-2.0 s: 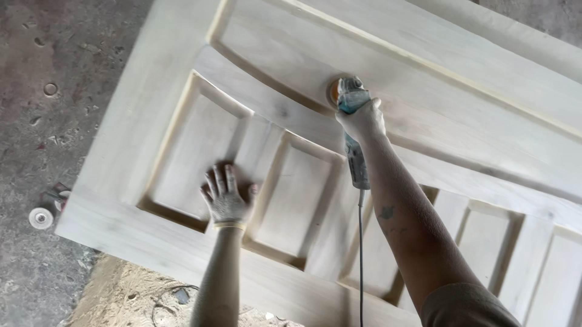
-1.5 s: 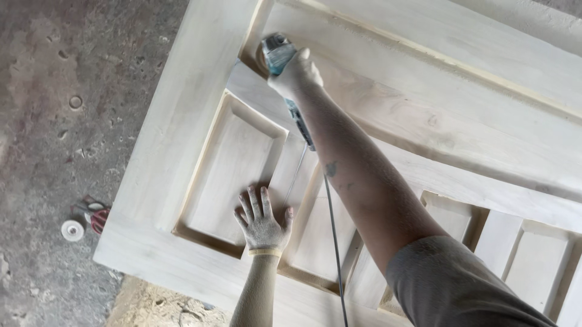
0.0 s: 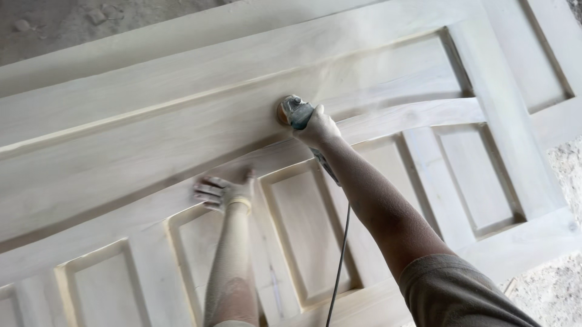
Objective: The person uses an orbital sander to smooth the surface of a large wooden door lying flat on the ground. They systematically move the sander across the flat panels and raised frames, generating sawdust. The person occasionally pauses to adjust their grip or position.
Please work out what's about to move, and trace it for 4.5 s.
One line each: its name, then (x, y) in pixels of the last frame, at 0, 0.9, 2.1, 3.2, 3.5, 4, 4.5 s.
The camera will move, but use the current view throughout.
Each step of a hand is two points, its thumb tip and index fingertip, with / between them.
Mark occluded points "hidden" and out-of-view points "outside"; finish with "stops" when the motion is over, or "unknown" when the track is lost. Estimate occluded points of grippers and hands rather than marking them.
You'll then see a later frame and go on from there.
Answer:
teal corded disc sander: (309, 134) (472, 101) (197, 175) outside outside (51, 214) (166, 169)
left hand: (252, 170)/(203, 179) (254, 170)/(201, 175) (105, 264)/(77, 265) outside outside outside (74, 274)/(40, 281)
right hand: (295, 133)/(317, 115) (459, 88)/(494, 84) (172, 180)/(201, 152) outside outside (24, 226)/(47, 186) (141, 171)/(170, 139)

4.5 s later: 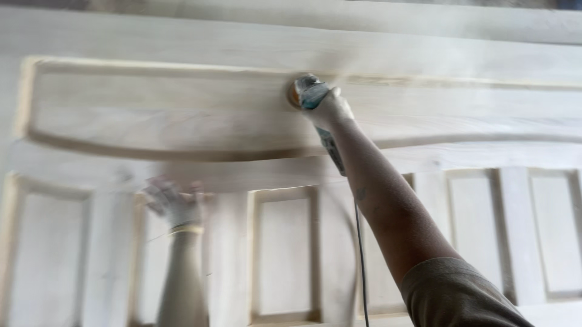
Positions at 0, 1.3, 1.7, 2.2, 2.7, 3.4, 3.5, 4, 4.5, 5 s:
teal corded disc sander: (320, 118) (541, 127) (533, 140) (410, 150) (349, 285) outside outside outside outside outside
left hand: (195, 180)/(161, 175) (350, 130)/(335, 109) (348, 126)/(332, 104) (329, 173)/(321, 144) outside/(271, 314) outside outside outside outside outside
right hand: (303, 111)/(334, 93) (531, 112)/(561, 120) (524, 125)/(552, 130) (400, 131)/(428, 127) (348, 264)/(347, 251) outside outside outside outside outside

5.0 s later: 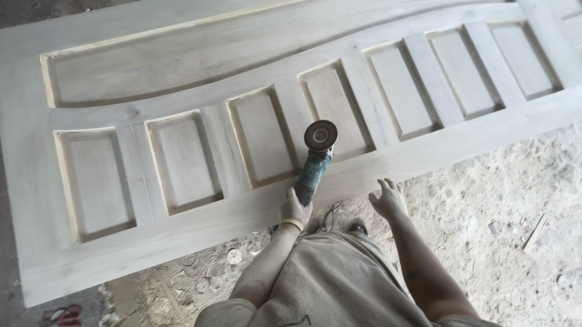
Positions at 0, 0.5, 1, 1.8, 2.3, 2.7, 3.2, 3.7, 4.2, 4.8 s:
teal corded disc sander: (314, 167) (312, 163) (305, 160) (306, 176) (307, 169) (317, 167) (315, 167) (299, 175) (290, 181) (288, 193)
left hand: (310, 201)/(294, 188) (309, 198)/(290, 184) (307, 196)/(284, 181) (312, 205)/(292, 181) (317, 194)/(291, 173) (327, 185)/(303, 171) (328, 184)/(301, 175) (313, 187)/(286, 176) (315, 187)/(289, 167) (316, 188)/(290, 173)
right hand: (370, 195)/(380, 179) (378, 179)/(395, 158) (375, 177)/(390, 156) (372, 186)/(388, 169) (375, 178)/(390, 164) (406, 163)/(427, 146) (405, 174)/(425, 153) (394, 172)/(410, 152) (377, 191)/(389, 173) (391, 233)/(393, 224)

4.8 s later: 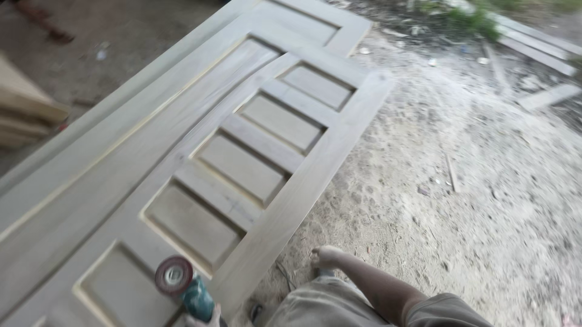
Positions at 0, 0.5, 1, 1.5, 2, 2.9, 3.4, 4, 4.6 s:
teal corded disc sander: (195, 297) (202, 270) (190, 281) (196, 273) (201, 278) (193, 286) (191, 251) (186, 248) (180, 251)
left hand: (218, 272)/(189, 276) (209, 282)/(177, 283) (193, 253)/(183, 240) (201, 245)/(177, 244) (202, 246)/(180, 248) (196, 258)/(167, 251) (214, 255)/(182, 262) (222, 259)/(184, 270) (190, 243)/(145, 245)
right hand: (311, 260)/(312, 249) (222, 248)/(223, 228) (160, 270)/(151, 244) (160, 257)/(162, 228) (162, 240)/(168, 228) (141, 276)/(140, 266) (173, 261)/(168, 256) (172, 247)/(154, 238) (158, 247)/(147, 223)

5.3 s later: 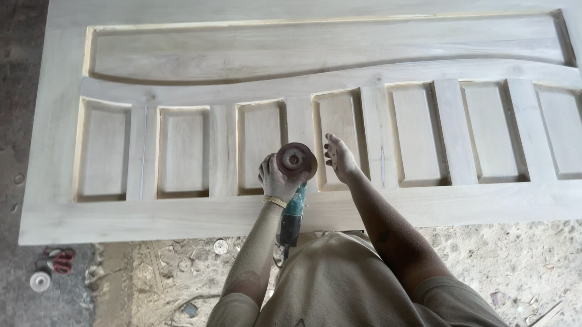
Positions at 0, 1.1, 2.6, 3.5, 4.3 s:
teal corded disc sander: (294, 195) (300, 194) (295, 195) (279, 193) (280, 191)
left hand: (307, 174)/(276, 153) (298, 162)/(287, 150) (296, 160)/(293, 145) (286, 185)/(289, 166) (291, 183)/(286, 167)
right hand: (332, 136)/(325, 135) (306, 163)/(320, 155) (301, 160)/(317, 154) (280, 170)/(283, 157) (288, 157)/(303, 158)

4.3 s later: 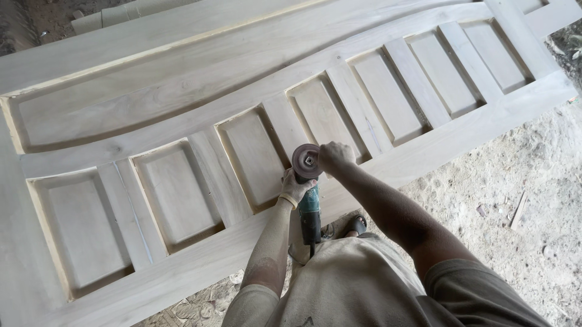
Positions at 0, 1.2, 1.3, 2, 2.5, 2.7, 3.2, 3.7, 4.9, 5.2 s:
teal corded disc sander: (309, 194) (309, 199) (309, 199) (310, 203) (334, 242) (373, 263) (468, 287) (497, 295) (535, 146) (565, 140)
left hand: (316, 184)/(305, 169) (317, 187)/(301, 170) (317, 187)/(301, 170) (316, 190)/(301, 167) (358, 231)/(345, 199) (400, 256)/(392, 219) (489, 286)/(493, 244) (516, 291)/(516, 255) (542, 136)/(530, 104) outside/(569, 98)
right hand: (311, 159)/(324, 155) (319, 167)/(315, 144) (319, 167)/(319, 149) (301, 227)/(316, 207) (377, 221)/(374, 191) (414, 254)/(408, 226) (518, 287)/(533, 261) (566, 304)/outside (580, 131)/outside outside

